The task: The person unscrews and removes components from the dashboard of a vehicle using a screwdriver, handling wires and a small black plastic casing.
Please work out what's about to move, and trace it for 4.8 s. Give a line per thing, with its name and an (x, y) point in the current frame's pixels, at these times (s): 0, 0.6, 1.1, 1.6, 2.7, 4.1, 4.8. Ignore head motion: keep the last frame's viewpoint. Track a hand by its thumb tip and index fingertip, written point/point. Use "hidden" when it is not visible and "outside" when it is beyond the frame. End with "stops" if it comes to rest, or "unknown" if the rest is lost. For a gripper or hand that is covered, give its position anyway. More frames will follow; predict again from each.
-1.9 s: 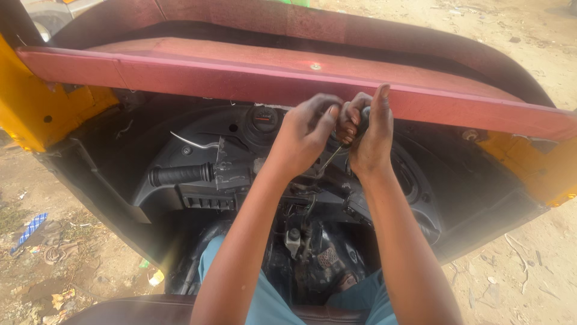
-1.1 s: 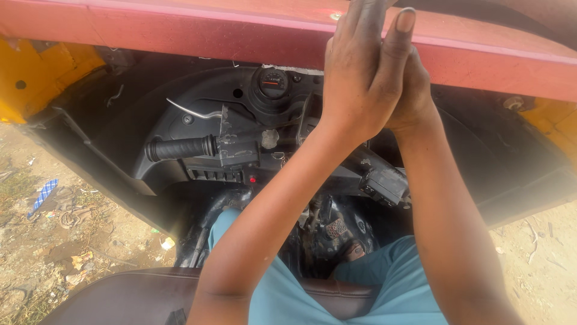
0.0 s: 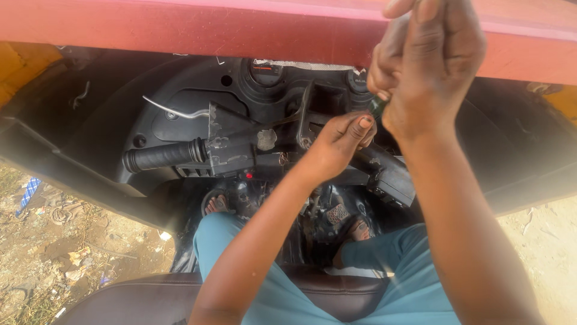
green-handled screwdriver: (376, 107) (339, 122) (390, 104) (372, 93) (366, 102) (368, 131) (379, 98)
left hand: (367, 119)/(363, 141) (346, 131)/(354, 135) (354, 137)/(359, 129) (351, 132)/(353, 123) (357, 139)/(351, 132) (359, 144)/(341, 139) (359, 138)/(344, 132)
right hand: (430, 7)/(390, 34) (301, 75)/(285, 111) (444, 17)/(417, 75) outside/(375, 30) outside/(394, 50) (456, 74)/(404, 124) (405, 12)/(416, 52)

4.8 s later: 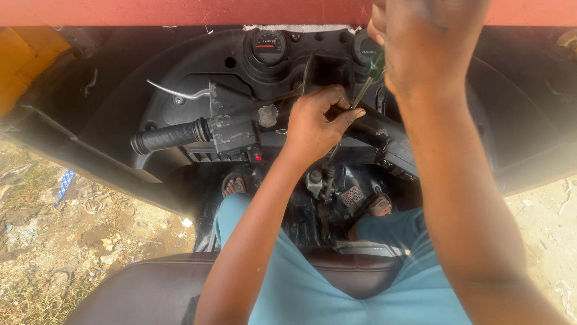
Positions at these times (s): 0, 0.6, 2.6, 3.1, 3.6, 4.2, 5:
green-handled screwdriver: (375, 69) (394, 66) (364, 61) (367, 63) (369, 65) (382, 62) (380, 59)
left hand: (360, 115)/(345, 110) (358, 120)/(353, 116) (357, 116)/(347, 109) (362, 105)/(365, 82) (361, 50)/(378, 37) (386, 59)/(403, 55) (400, 64)/(403, 52)
right hand: outside/(405, 12) outside unknown

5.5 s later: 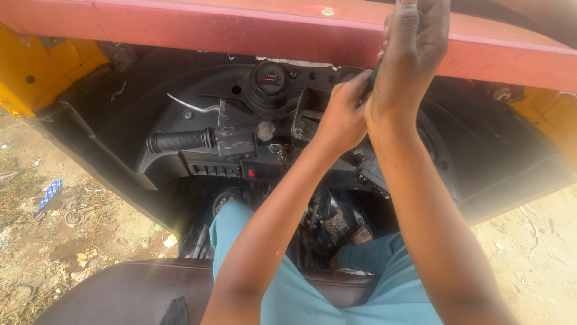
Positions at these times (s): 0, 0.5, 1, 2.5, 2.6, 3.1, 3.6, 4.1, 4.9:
green-handled screwdriver: (372, 81) (357, 83) (354, 71) (363, 101) (362, 101) (359, 91) hidden hidden hidden
left hand: (385, 87)/(384, 81) (380, 89)/(381, 81) (373, 84)/(364, 88) (389, 102)/(386, 103) (380, 102)/(386, 104) (373, 89)/(366, 90) (380, 78)/(358, 86) (382, 87)/(364, 80) (371, 84)/(353, 87)
right hand: (413, 2)/(398, 15) (344, 12)/(336, 52) (332, 35)/(345, 54) (363, 49)/(364, 79) (351, 41)/(351, 71) (340, 31)/(356, 64) outside/(345, 19) (350, 0)/(356, 29) outside/(330, 33)

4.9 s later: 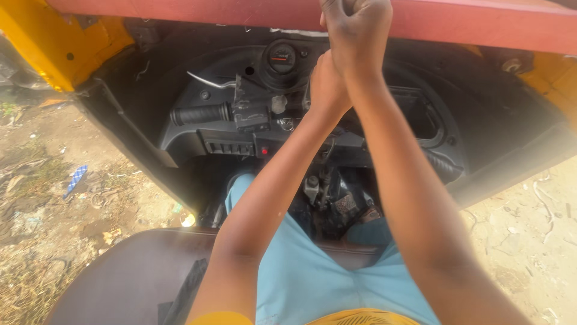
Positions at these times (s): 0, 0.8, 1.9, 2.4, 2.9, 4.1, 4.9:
green-handled screwdriver: hidden (346, 70) hidden hidden hidden (362, 70) (352, 70)
left hand: (367, 67)/(351, 71) (364, 70)/(361, 71) (359, 86)/(356, 82) (364, 73)/(355, 75) (373, 62)/(371, 70) (380, 72)/(367, 78) (363, 79)/(352, 82)
right hand: outside/(328, 19) (344, 25)/(346, 52) (321, 1)/(330, 22) outside/(351, 14) outside/(339, 13) outside/(366, 20) outside/(350, 15)

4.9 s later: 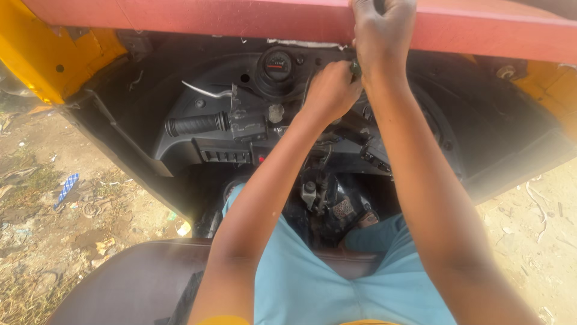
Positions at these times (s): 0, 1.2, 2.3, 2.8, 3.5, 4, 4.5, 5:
green-handled screwdriver: (356, 70) (370, 55) (369, 66) (369, 69) (360, 79) (354, 70) (354, 69) (358, 66)
left hand: (367, 78)/(356, 82) (374, 64)/(374, 66) (382, 72)/(377, 54) (377, 78)/(373, 63) (376, 87)/(363, 80) (365, 79)/(359, 69) (366, 78)/(362, 72) (372, 77)/(364, 62)
right hand: outside/(356, 13) (367, 42)/(375, 16) (365, 30)/(375, 34) (354, 46)/(396, 44) (350, 15)/(353, 48) outside/(357, 21) outside/(349, 24) outside/(348, 17)

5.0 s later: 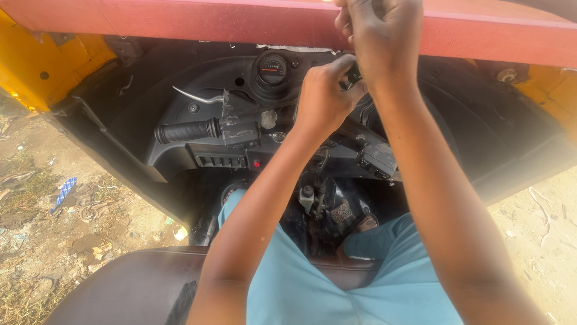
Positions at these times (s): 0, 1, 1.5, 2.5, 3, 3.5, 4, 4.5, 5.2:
green-handled screwdriver: (354, 71) (359, 67) (341, 69) (282, 70) (255, 11) (218, 92) (247, 106) (248, 103) (286, 96)
left hand: (369, 82)/(361, 66) (370, 82)/(349, 67) (365, 70)/(344, 68) (311, 37)/(289, 72) outside (217, 55)/(222, 92) (247, 79)/(251, 96) (246, 76)/(249, 88) (295, 66)/(295, 94)
right hand: outside/(342, 21) (357, 56)/(375, 43) (384, 66)/(394, 55) (332, 123)/(338, 119) (333, 127)/(336, 119) (339, 129)/(331, 123) (337, 125)/(337, 118) (341, 122)/(335, 116) (357, 115)/(356, 104)

